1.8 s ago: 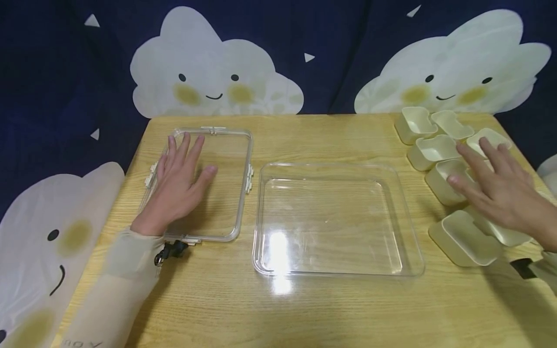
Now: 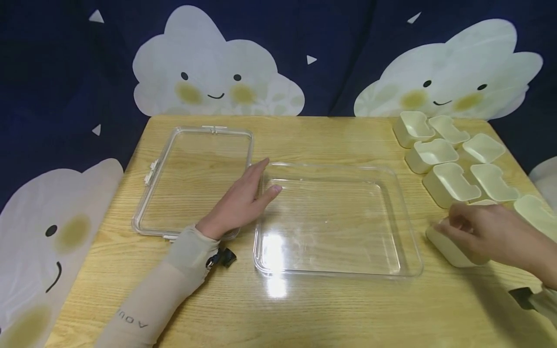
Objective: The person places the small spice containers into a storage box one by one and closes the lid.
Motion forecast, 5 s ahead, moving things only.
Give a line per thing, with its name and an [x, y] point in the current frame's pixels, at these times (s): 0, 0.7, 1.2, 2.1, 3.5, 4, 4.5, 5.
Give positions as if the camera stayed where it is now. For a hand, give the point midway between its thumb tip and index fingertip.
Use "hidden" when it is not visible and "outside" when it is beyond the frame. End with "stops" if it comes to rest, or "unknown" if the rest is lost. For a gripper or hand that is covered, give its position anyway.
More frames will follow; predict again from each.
small cream spice container: [458, 242] [450, 239] [444, 233] [444, 210] [367, 204] [349, 212] [328, 221] [311, 232]
right hand: [445, 229] [440, 238] [436, 236] [438, 217] [366, 220] [344, 226] [321, 235] [304, 243]

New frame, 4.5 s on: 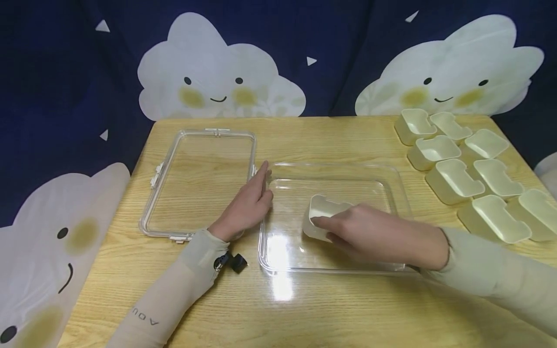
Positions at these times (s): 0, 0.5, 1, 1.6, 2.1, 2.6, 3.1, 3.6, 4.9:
small cream spice container: [331, 218] [314, 230] [303, 238] [299, 242] [293, 245] [288, 249] stops
right hand: [324, 233] [307, 241] [297, 251] [291, 254] [284, 259] [276, 269] [278, 272] [281, 267] [367, 179]

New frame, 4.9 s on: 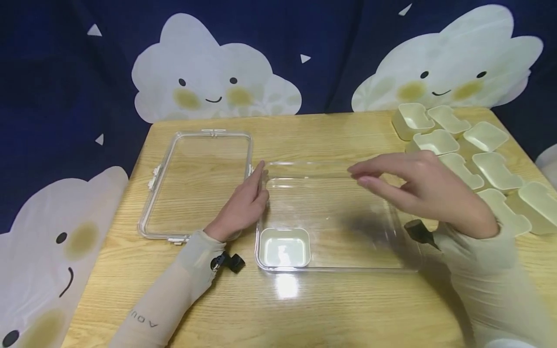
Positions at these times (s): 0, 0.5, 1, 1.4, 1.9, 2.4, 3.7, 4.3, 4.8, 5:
small cream spice container: [459, 172] [459, 172] [459, 172] [459, 172] [448, 178] [446, 176] [437, 165] [429, 154] [395, 160] [382, 171]
right hand: [359, 178] [412, 150] [433, 165] [450, 170] [437, 180] [436, 177] [436, 167] [427, 157] [399, 169] [388, 177]

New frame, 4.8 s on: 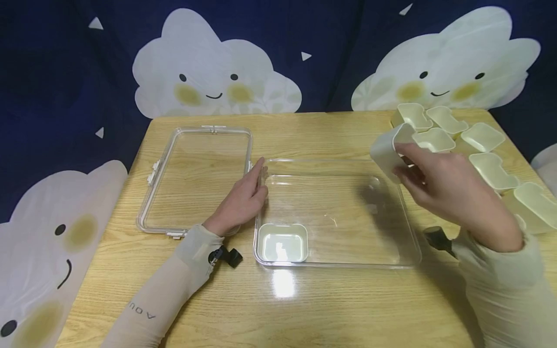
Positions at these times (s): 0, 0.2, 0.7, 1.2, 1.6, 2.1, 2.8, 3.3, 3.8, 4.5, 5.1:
small cream spice container: [395, 153] [382, 161] [364, 176] [346, 197] [338, 210] [333, 227] [330, 241] stops
right hand: [398, 167] [387, 175] [366, 190] [345, 208] [335, 222] [330, 236] [333, 259] [334, 264] [328, 261] [334, 239] [364, 198]

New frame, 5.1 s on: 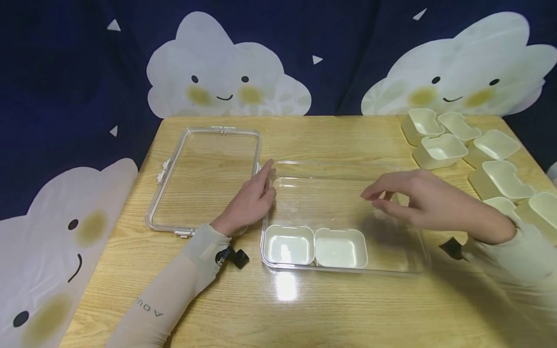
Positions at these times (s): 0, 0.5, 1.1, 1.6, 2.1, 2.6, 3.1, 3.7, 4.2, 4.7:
small cream spice container: [440, 151] [440, 151] [440, 151] [440, 151] [440, 151] [441, 151] [442, 152] [438, 159] [433, 161] [434, 162]
right hand: [374, 202] [401, 171] [430, 150] [444, 145] [441, 151] [438, 158] [442, 162] [431, 164] [429, 168] [433, 166]

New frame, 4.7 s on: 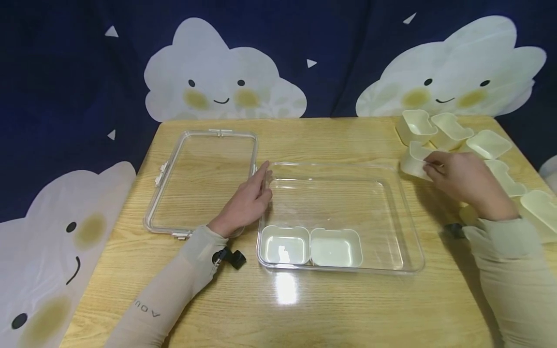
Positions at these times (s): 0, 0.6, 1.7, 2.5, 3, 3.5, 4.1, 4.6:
small cream spice container: [423, 161] [413, 159] [386, 205] [383, 239] [386, 245] stops
right hand: [426, 165] [420, 169] [399, 222] [393, 251] [393, 263] [391, 267] [380, 256] [391, 209]

